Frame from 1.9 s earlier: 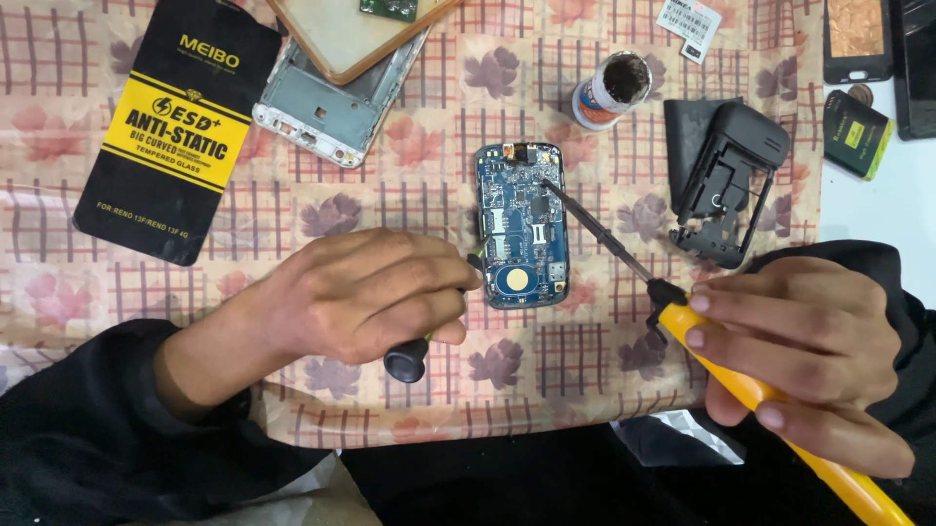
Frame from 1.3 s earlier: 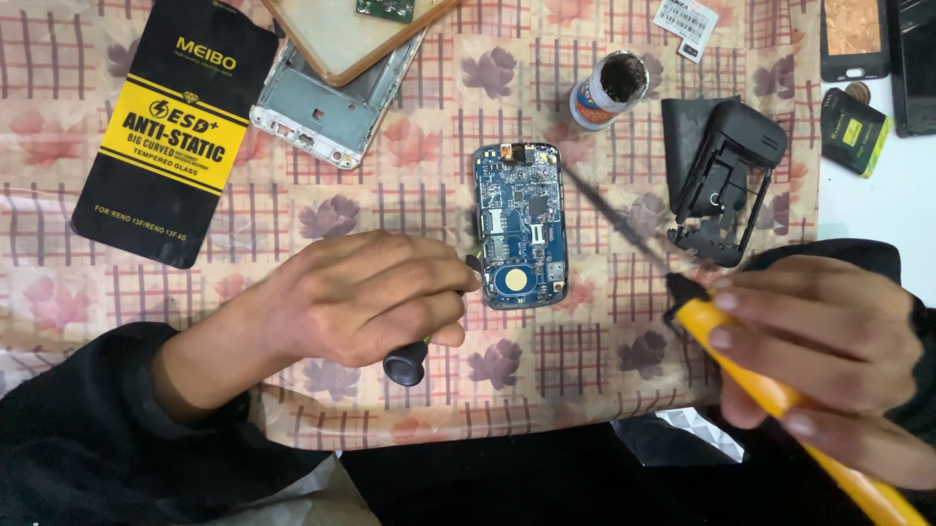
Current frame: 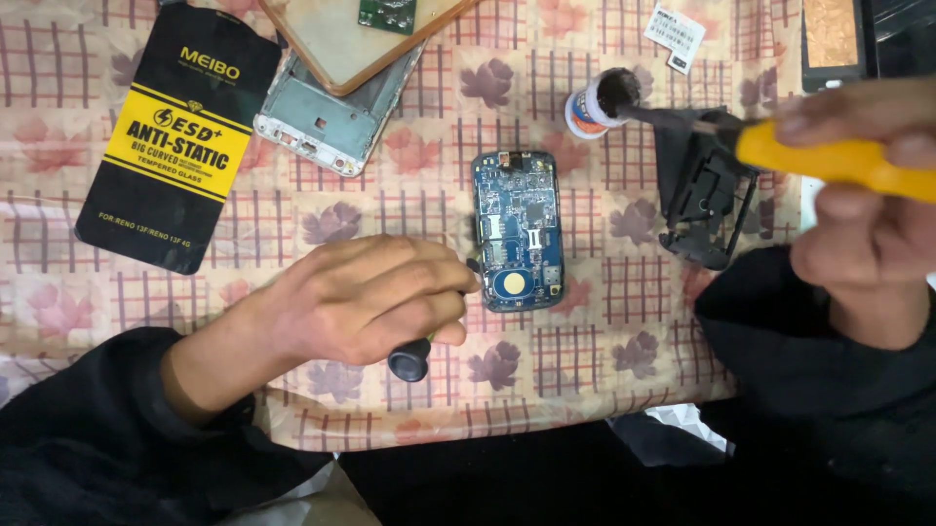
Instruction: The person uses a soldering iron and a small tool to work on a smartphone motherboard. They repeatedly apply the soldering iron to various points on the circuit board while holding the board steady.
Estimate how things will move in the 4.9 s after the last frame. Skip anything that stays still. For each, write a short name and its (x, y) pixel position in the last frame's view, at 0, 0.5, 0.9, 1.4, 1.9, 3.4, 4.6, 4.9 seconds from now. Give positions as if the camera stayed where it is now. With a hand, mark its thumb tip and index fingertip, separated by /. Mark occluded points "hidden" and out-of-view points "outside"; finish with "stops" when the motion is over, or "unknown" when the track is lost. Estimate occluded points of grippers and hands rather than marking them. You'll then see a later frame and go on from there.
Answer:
yellow soldering iron: (790, 149) (775, 296) (735, 310) (716, 298) (704, 306) (676, 327) (670, 341) (665, 337)
small black and green screwdriver: (412, 354) (415, 360) (415, 368) (415, 365) (418, 362) (440, 262) (435, 274) (439, 257)
left hand: (469, 330)/(449, 300) (477, 333)/(457, 302) (476, 327)/(456, 307) (476, 324)/(452, 300) (476, 319)/(448, 300) (481, 230)/(480, 223) (480, 253)/(476, 240) (482, 234)/(482, 221)
right hand: (831, 177)/(880, 126) (877, 386)/(866, 324) (761, 364)/(883, 355) (743, 347)/(840, 348) (715, 353)/(805, 344) (675, 399)/(782, 398) (675, 405)/(776, 418) (669, 396)/(768, 408)

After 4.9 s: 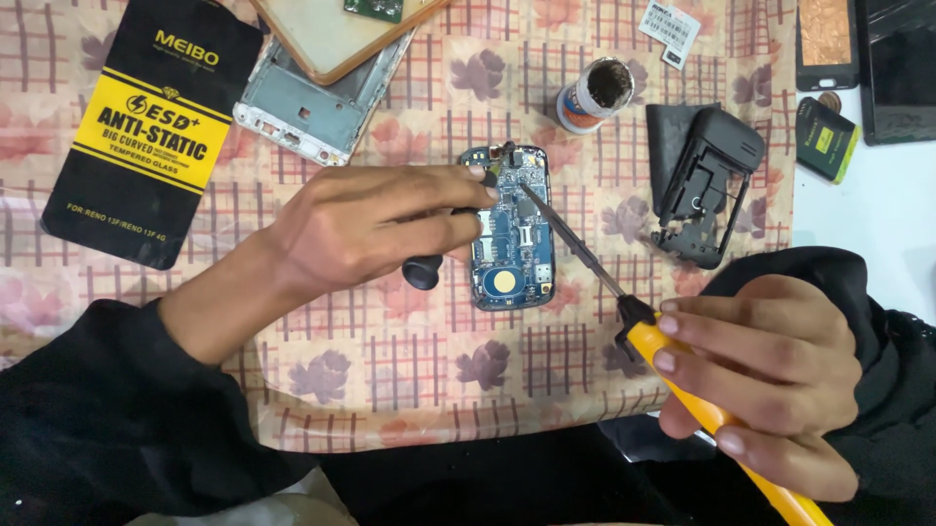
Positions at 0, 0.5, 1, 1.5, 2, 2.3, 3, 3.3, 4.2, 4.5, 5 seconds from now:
yellow soldering iron: (649, 343) (631, 321) (623, 319) (618, 310) (618, 311) (617, 312) (615, 313) stops
small black and green screwdriver: (426, 264) (421, 247) (422, 245) (418, 215) (410, 206) (410, 209) (405, 208) (386, 234) (402, 223) (403, 223) (405, 214)
left hand: (469, 241)/(469, 228) (471, 229)/(465, 212) (470, 237)/(468, 212) (460, 213)/(456, 195) (454, 210)/(455, 188) (453, 202)/(452, 190) (452, 209)/(450, 189) (436, 249)/(439, 209) (455, 224)/(456, 197) (455, 219)/(453, 198) (456, 210)/(454, 193)
right hand: (654, 401)/(749, 413) (619, 369)/(714, 389) (613, 366)/(706, 385) (601, 352)/(694, 374) (608, 355)/(699, 375) (605, 353)/(694, 370) (608, 355)/(683, 378) (607, 351)/(685, 376) (607, 351)/(674, 375) stops

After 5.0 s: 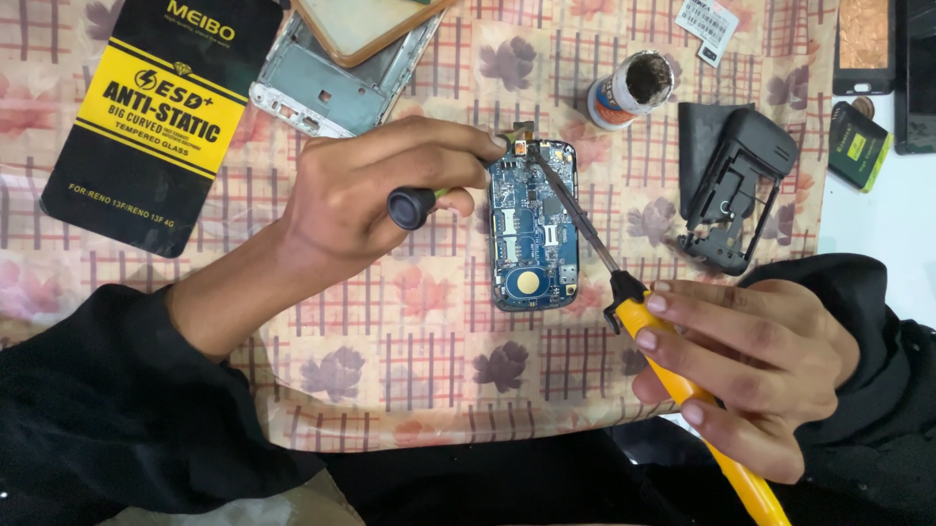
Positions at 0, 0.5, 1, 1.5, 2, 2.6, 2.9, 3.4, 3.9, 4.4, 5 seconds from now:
yellow soldering iron: (636, 319) (639, 320) (650, 319) (651, 327) (652, 333) (654, 326) (649, 325) (643, 319) (643, 331) (642, 325) (647, 333)
small black and green screwdriver: (427, 199) (432, 194) (437, 197) (438, 200) (438, 207) (439, 209) (439, 211) (439, 215) (440, 217) (436, 249) (432, 263)
left hand: (483, 198)/(480, 179) (466, 165)/(481, 171) (483, 198)/(481, 175) (484, 200)/(484, 173) (484, 196)/(483, 177) (485, 199)/(484, 179) (485, 197)/(485, 177) (486, 199)/(491, 178) (484, 198)/(489, 182) (486, 230)/(482, 209) (486, 236)/(478, 221)
right hand: (626, 355)/(703, 388) (625, 362)/(708, 390) (631, 369)/(729, 396) (638, 373)/(735, 401) (640, 382)/(746, 410) (640, 371)/(744, 400) (636, 376)/(734, 400) (629, 363)/(721, 392) (630, 379)/(718, 406) (628, 369)/(715, 402) (635, 381)/(731, 411)

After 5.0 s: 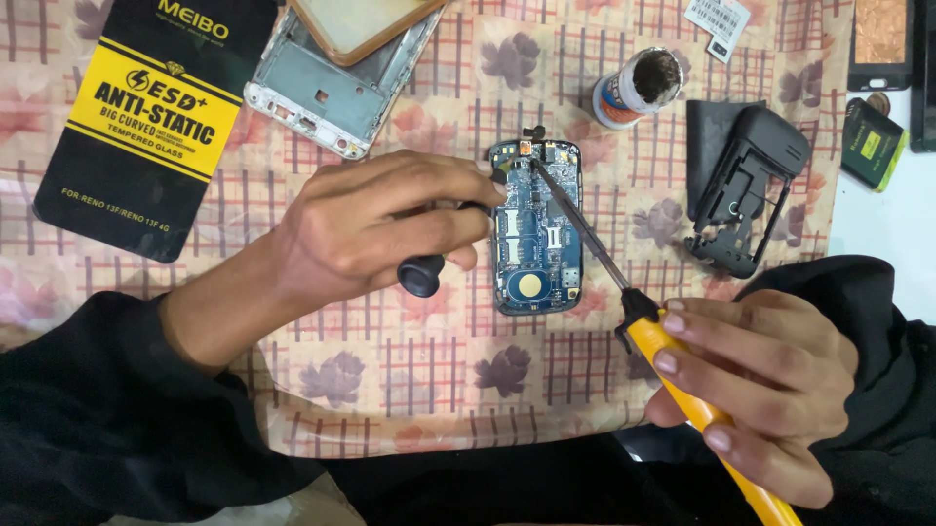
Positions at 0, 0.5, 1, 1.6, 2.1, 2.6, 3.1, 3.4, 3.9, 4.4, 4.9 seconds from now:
yellow soldering iron: (649, 338) (651, 337) (648, 328) (649, 330) (650, 329) (652, 326) (652, 326) (656, 325) (652, 322) (658, 322) (819, 234)
right hand: (637, 386)/(734, 419) (643, 390)/(741, 421) (636, 375)/(733, 411) (640, 381)/(740, 410) (641, 373)/(740, 400) (643, 383)/(745, 406) (644, 380)/(741, 402) (648, 379)/(745, 405) (646, 377)/(744, 398) (644, 370)/(739, 394) (799, 316)/(884, 301)

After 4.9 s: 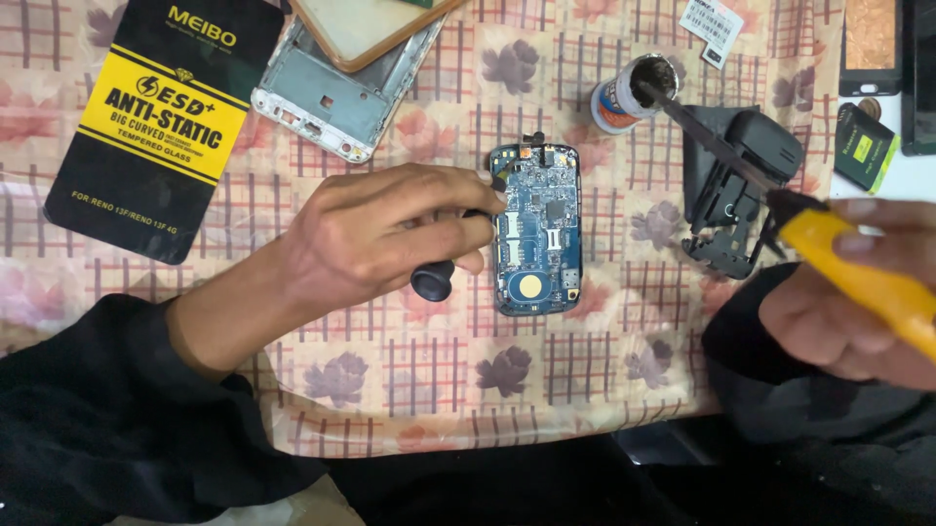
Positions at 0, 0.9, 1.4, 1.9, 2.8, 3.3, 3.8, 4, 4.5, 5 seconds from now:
yellow soldering iron: (816, 237) (854, 224) (769, 310) (718, 308) (696, 304) (691, 303) (688, 305) (686, 306) (684, 309) (678, 307)
left hand: (484, 228)/(483, 227) (485, 236)/(478, 228) (489, 238)/(479, 229) (488, 238)/(478, 229) (489, 238)/(482, 229) (493, 240)/(484, 228) (490, 241)/(481, 229) (489, 243)/(480, 228) (490, 253)/(483, 228) (490, 253)/(483, 228)
right hand: (798, 317)/(880, 302) (810, 290)/(889, 267) (768, 350)/(851, 349) (724, 359)/(820, 358) (696, 357)/(803, 359) (695, 367)/(792, 362) (698, 378)/(797, 379) (696, 376)/(793, 378) stops

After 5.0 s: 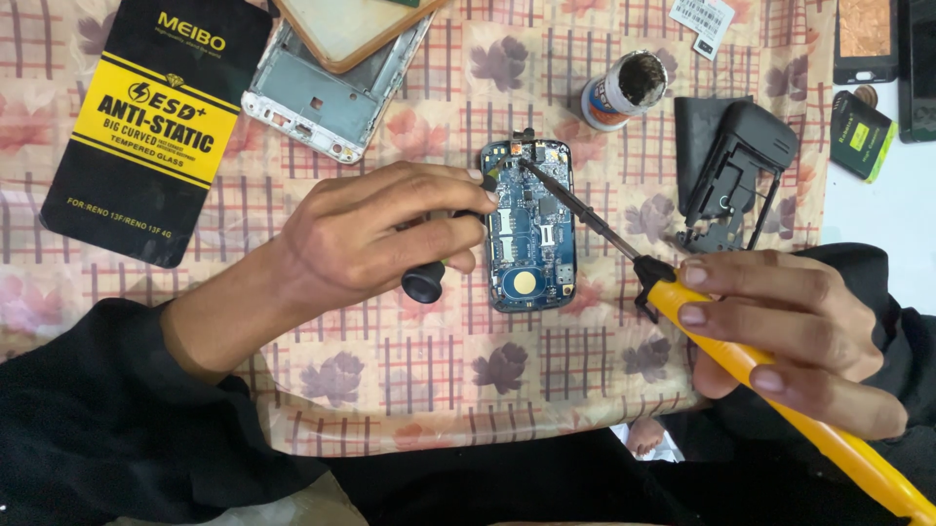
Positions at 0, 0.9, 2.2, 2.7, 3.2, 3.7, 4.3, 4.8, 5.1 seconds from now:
yellow soldering iron: (671, 301) (676, 300) (679, 321) (677, 319) (678, 317) (668, 316) stops
right hand: (687, 368)/(781, 366) (693, 371)/(789, 368) (688, 387)/(793, 391) (691, 386)/(790, 379) (686, 386)/(789, 381) (674, 378)/(781, 383) (671, 374)/(779, 383) (682, 380)/(788, 382) (671, 373)/(780, 376)

